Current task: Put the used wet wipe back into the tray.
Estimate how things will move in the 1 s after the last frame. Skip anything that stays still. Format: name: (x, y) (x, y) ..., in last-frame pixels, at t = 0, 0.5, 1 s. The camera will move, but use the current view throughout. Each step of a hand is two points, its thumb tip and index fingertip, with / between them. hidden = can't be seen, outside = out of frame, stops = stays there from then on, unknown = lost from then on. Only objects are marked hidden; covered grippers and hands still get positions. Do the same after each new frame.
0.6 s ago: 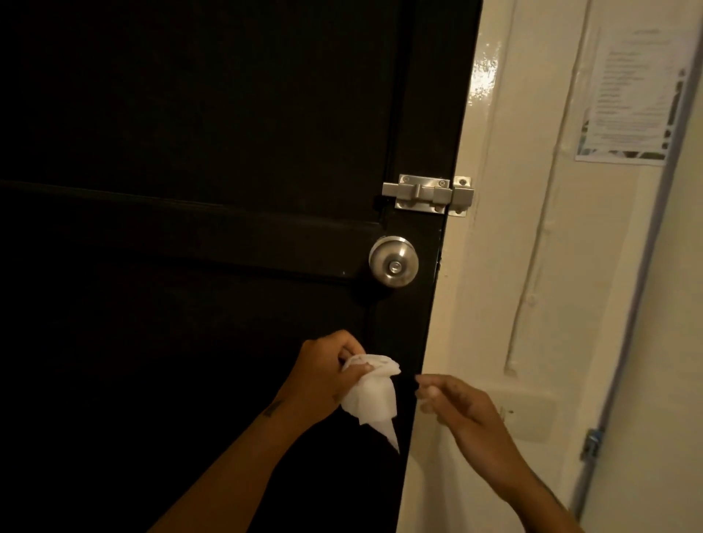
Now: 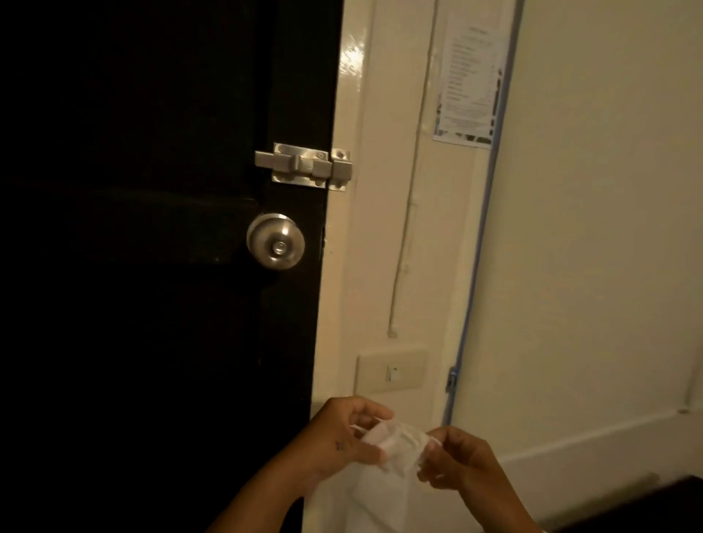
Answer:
white wet wipe: (388, 468) outside outside
left hand: (392, 454)/(396, 418) (511, 497)/(513, 514) outside
right hand: (421, 444)/(425, 459) (565, 523)/(564, 529) outside

